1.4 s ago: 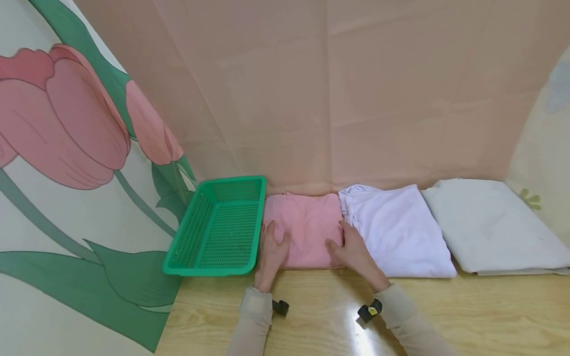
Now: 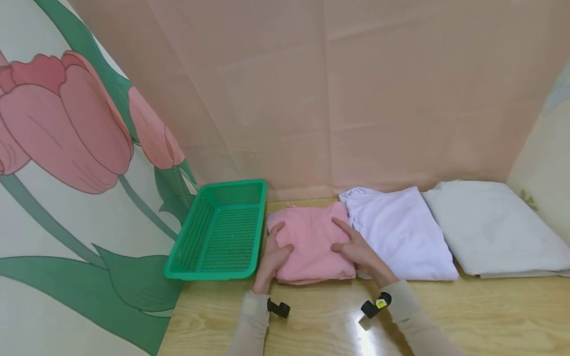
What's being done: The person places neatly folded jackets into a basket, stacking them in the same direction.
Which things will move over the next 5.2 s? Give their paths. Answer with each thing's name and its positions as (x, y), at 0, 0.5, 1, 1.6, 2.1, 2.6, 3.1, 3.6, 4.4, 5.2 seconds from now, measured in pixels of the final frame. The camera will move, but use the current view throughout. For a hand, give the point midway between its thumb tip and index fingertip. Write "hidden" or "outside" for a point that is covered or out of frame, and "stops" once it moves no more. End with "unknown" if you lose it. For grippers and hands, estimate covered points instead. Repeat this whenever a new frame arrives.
folded pink garment: (311, 243) (314, 237) (313, 233) (296, 225) (277, 220) (255, 220) (238, 220) (227, 221) (217, 229) (222, 235)
left hand: (298, 236) (300, 229) (296, 223) (278, 213) (259, 209) (239, 209) (224, 206) (212, 208) (204, 215) (213, 223)
right hand: (343, 232) (347, 225) (348, 219) (333, 209) (313, 203) (291, 204) (274, 205) (263, 206) (252, 215) (250, 224)

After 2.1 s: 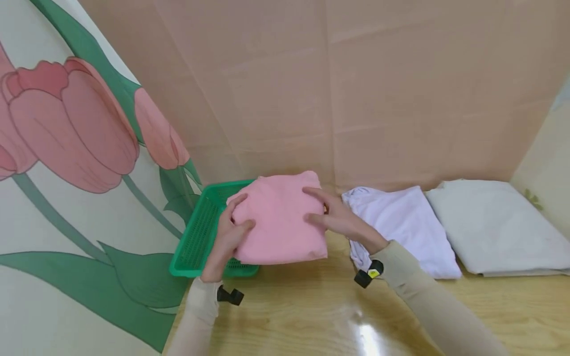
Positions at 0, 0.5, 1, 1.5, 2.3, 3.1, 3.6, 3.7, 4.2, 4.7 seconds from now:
folded pink garment: (279, 219) (258, 219) (241, 219) (230, 220) (221, 228) (225, 233) stops
left hand: (262, 208) (242, 208) (227, 205) (216, 208) (208, 214) (217, 223) (215, 224) (214, 223) (209, 214) (213, 209)
right hand: (315, 202) (293, 203) (276, 204) (265, 205) (255, 214) (253, 223) (254, 223) (254, 221) (254, 214) (264, 210)

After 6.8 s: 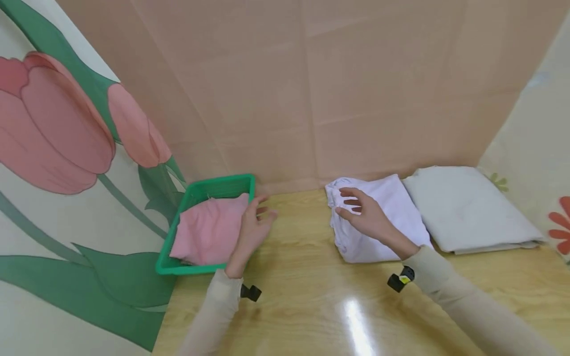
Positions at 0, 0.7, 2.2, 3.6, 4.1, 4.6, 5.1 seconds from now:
left hand: (283, 204) (308, 207) (350, 216) (358, 217) (358, 217) (359, 222) (355, 217)
right hand: (349, 200) (371, 201) (404, 209) (402, 211) (396, 211) (396, 213) (395, 207)

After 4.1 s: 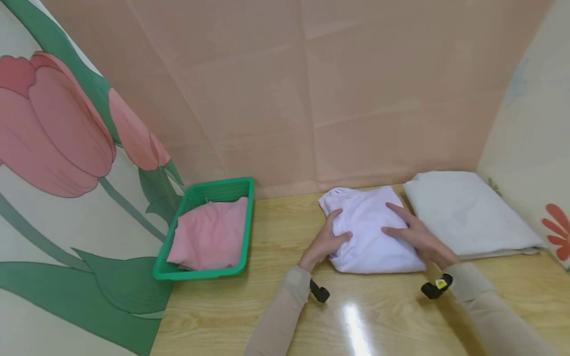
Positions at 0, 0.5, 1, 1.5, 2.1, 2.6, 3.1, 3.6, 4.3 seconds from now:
folded lavender garment: (371, 230) (371, 233) (368, 230) (361, 222) (338, 211) (316, 204) (292, 201) (269, 199) (242, 194)
left hand: (357, 221) (359, 227) (354, 221) (346, 211) (321, 197) (299, 191) (277, 189) (253, 186) (227, 181)
right hand: (396, 215) (396, 218) (394, 211) (388, 201) (366, 189) (344, 185) (323, 183) (300, 181) (273, 175)

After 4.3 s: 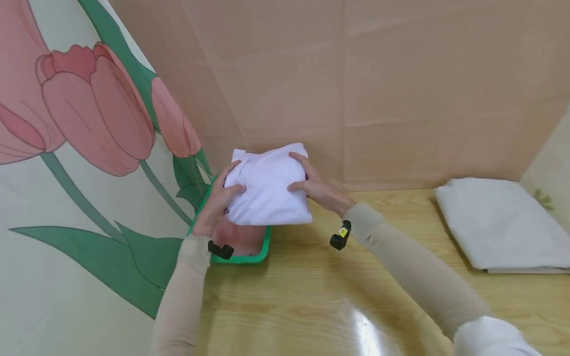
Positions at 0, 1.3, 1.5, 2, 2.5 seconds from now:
folded lavender garment: (268, 186) (243, 187) (241, 193) (236, 205) (234, 216)
left hand: (253, 173) (228, 174) (227, 180) (224, 193) (228, 206)
right hand: (298, 170) (274, 176) (272, 182) (266, 192) (265, 202)

